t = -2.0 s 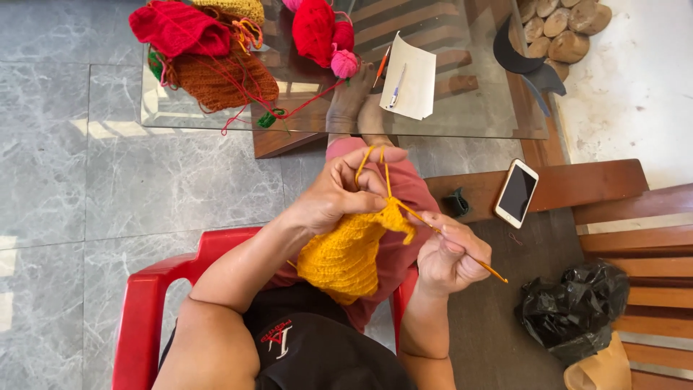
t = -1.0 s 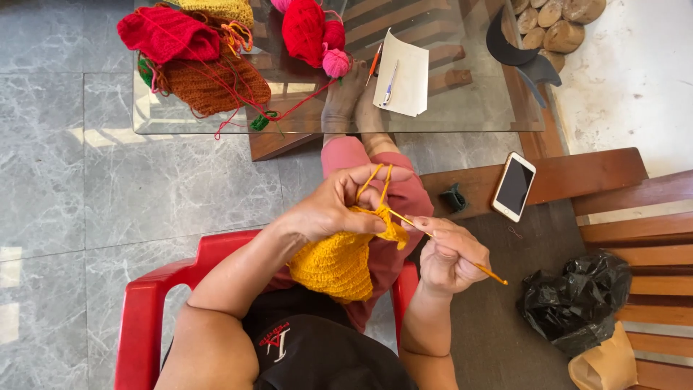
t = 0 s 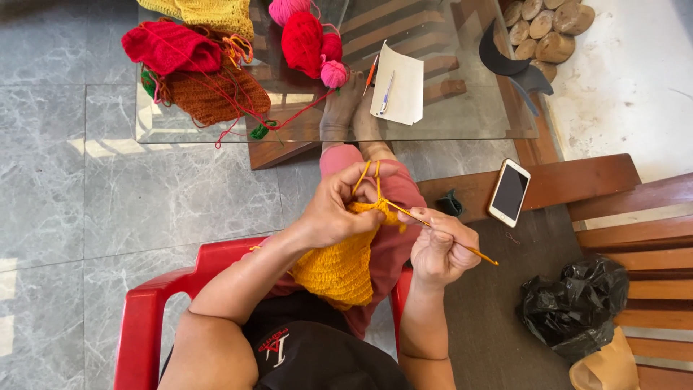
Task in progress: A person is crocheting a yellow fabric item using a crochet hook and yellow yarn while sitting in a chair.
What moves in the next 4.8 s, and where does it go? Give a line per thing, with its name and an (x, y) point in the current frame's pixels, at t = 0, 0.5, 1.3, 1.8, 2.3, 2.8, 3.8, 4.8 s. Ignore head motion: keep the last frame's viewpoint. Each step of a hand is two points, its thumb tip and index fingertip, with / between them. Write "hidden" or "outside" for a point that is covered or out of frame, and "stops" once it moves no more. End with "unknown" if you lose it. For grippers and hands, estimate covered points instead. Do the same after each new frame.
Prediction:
yellow crocheted fabric: (338, 263) (342, 264) (333, 267) (352, 262) (358, 250) (360, 268) (354, 261) (357, 261)
gold crochet hook: (440, 232) (446, 216) (435, 229) (426, 209) (439, 210) (417, 225) (439, 243) (430, 214)
left hand: (385, 220)/(392, 168) (387, 212)/(387, 162) (362, 223)/(389, 188) (399, 224)/(403, 167) (344, 186)/(362, 190) (408, 221)/(388, 149) (379, 212)/(384, 149) (403, 225)/(395, 159)
right hand: (448, 234)/(434, 224) (462, 219)/(446, 212) (454, 230)/(439, 228) (444, 212)/(427, 208) (460, 210)/(443, 208) (401, 221)/(410, 218) (443, 250)/(434, 237) (445, 216)/(427, 211)

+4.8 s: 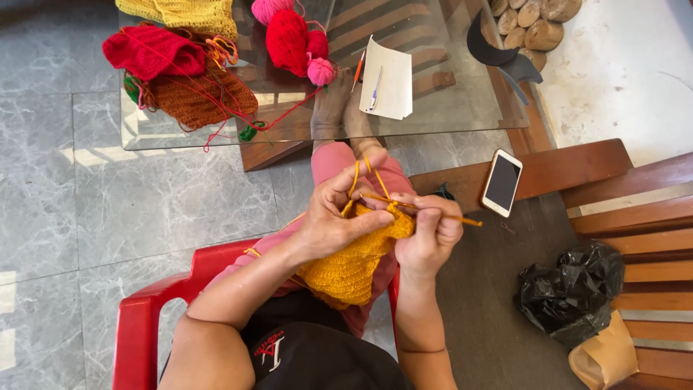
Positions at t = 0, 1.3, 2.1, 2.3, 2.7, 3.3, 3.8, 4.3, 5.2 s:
yellow crocheted fabric: (349, 260) (342, 258) (338, 257) (339, 257) (341, 259) (337, 254) (339, 256) (348, 240) (343, 260)
gold crochet hook: (420, 209) (434, 209) (437, 222) (436, 232) (421, 232) (416, 233) (436, 215) (438, 208) (430, 220)
left hand: (392, 222)/(381, 156) (381, 223)/(371, 143) (373, 216)/(376, 154) (367, 215)/(375, 161) (373, 205)/(385, 177) (374, 211)/(363, 150) (373, 206)/(374, 157) (348, 197)/(328, 209) (388, 222)/(379, 150)
right hand: (435, 211)/(417, 207) (462, 212)/(442, 206) (456, 224)/(439, 224) (440, 232)/(427, 226) (409, 227)/(393, 213) (415, 245)/(408, 222) (454, 216)/(431, 214) (462, 207)/(441, 207) (447, 230)/(421, 218)

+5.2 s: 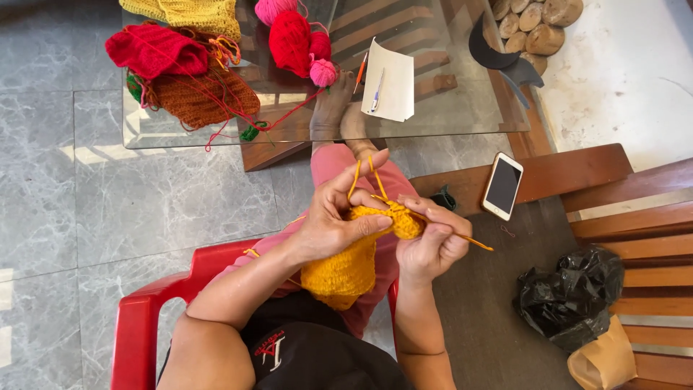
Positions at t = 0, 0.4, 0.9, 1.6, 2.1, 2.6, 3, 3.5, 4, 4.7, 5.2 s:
gold crochet hook: (432, 223) (448, 240) (424, 223) (435, 220) (410, 229) (430, 238) (435, 244) (435, 247) (436, 248) (436, 246) (427, 221)
left hand: (390, 225)/(382, 152) (382, 219)/(385, 167) (394, 229)/(397, 177) (350, 235)/(371, 143) (388, 215)/(365, 140) (376, 206)/(361, 143) (367, 211)/(371, 155) (375, 217)/(378, 161) (375, 228)/(385, 168) (358, 223)/(384, 184) (396, 230)/(389, 156)
right hand: (449, 233)/(424, 220) (467, 251)/(448, 235) (442, 228)/(423, 218) (456, 224)/(436, 221) (396, 237)/(394, 219) (431, 244)/(421, 227) (444, 249)/(431, 237) (438, 253)/(426, 238) (434, 258)/(424, 241) (444, 257)/(428, 243) (443, 220)/(422, 219)

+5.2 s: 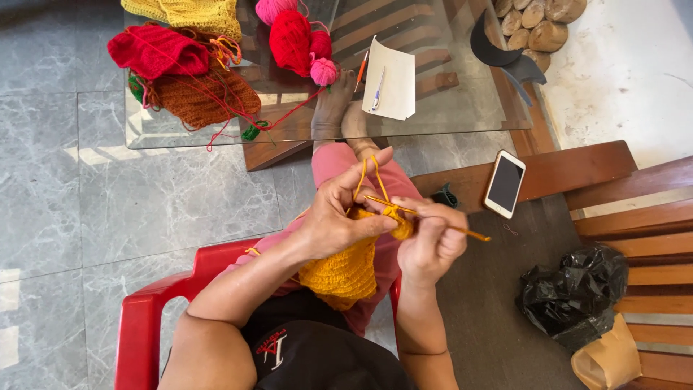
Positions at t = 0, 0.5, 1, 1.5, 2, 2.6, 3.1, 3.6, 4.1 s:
yellow crocheted fabric: (342, 265) (351, 248) (351, 260) (341, 258) (339, 257) (340, 256) (337, 255) (345, 245) (342, 259)
gold crochet hook: (427, 218) (438, 212) (433, 243) (443, 215) (445, 223) (398, 221) (443, 228) (438, 214) (440, 233)
left hand: (395, 227)/(387, 154) (310, 207)/(345, 196) (396, 231)/(390, 149) (383, 227)/(387, 161) (380, 221)/(385, 166) (378, 214)/(369, 155) (373, 208)/(369, 178) (363, 204)/(350, 196) (390, 234)/(382, 150)
right hand: (442, 217)/(421, 216) (458, 208)/(439, 211) (430, 251)/(430, 238) (472, 218)/(450, 211) (467, 225)/(446, 223) (394, 230)/(395, 216) (461, 237)/(442, 228) (461, 213)/(437, 216) (447, 237)/(426, 224)

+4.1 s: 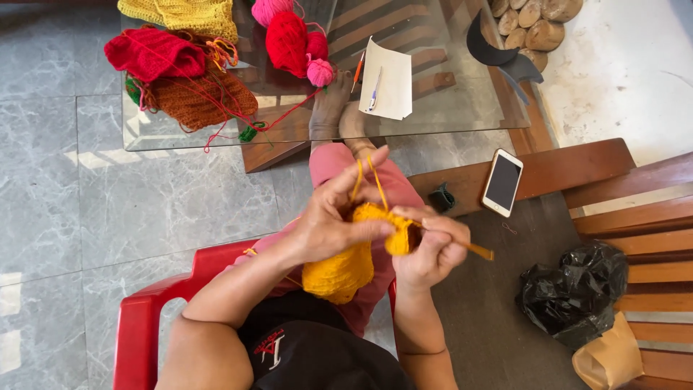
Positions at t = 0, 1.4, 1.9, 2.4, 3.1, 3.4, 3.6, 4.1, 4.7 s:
gold crochet hook: (439, 234) (418, 221) (433, 217) (418, 227) (437, 228) (447, 230) (444, 236) (443, 241) (443, 245)
left hand: (389, 235)/(380, 151) (387, 227)/(394, 188) (335, 210)/(336, 207) (396, 227)/(373, 156) (381, 222)/(377, 160) (375, 224)/(379, 170) (366, 229)/(379, 179) (378, 219)/(381, 166) (367, 219)/(385, 172)
right hand: (446, 238)/(425, 225) (430, 223)/(412, 218) (451, 214)/(436, 218) (414, 224)/(409, 213) (453, 235)/(430, 222) (463, 238)/(440, 226) (464, 242)/(439, 234) (454, 246)/(435, 236) (460, 254)/(438, 242)

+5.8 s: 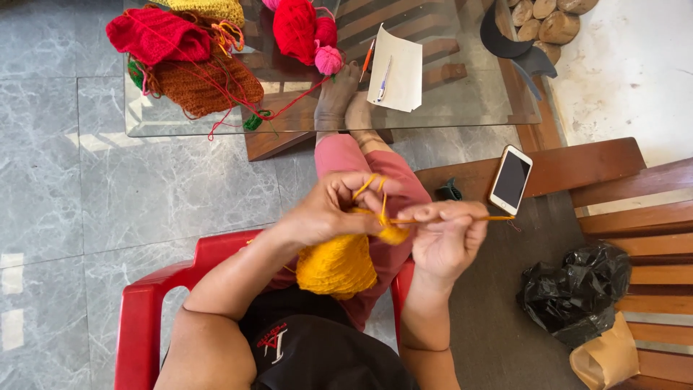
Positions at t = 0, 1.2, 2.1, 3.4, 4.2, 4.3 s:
yellow crocheted fabric: (338, 260) (372, 253) (362, 126) (338, 237) (339, 225) (342, 224)
gold crochet hook: (449, 219) (457, 217) (564, 228) (442, 206) (420, 237) (418, 236)
left hand: (384, 228)/(397, 193) (366, 203)/(345, 206) (510, 189)/(606, 290) (376, 223)/(375, 153) (372, 200)/(381, 169) (373, 199)/(374, 164)
right hand: (470, 220)/(446, 217) (477, 208)/(458, 214) (583, 282)/(573, 269) (465, 206)/(443, 203) (413, 233)/(408, 218) (401, 225)/(409, 213)

